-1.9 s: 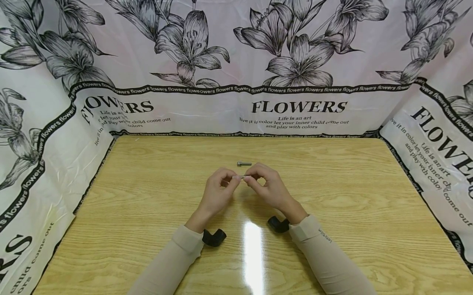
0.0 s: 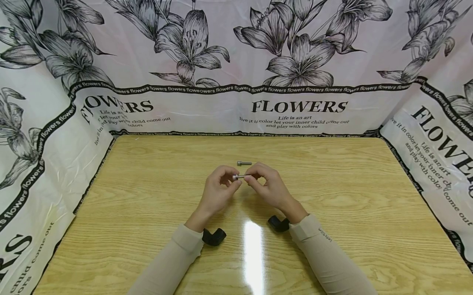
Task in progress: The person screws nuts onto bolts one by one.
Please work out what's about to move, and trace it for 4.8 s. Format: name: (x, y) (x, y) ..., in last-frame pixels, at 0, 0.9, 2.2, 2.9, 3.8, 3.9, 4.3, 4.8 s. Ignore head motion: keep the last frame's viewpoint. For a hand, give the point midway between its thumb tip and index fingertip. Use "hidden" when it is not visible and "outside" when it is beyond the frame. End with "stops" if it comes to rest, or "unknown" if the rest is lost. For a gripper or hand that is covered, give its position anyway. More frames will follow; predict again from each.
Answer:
right hand: (248, 178) (251, 176) (253, 175) (252, 173) (256, 171) stops

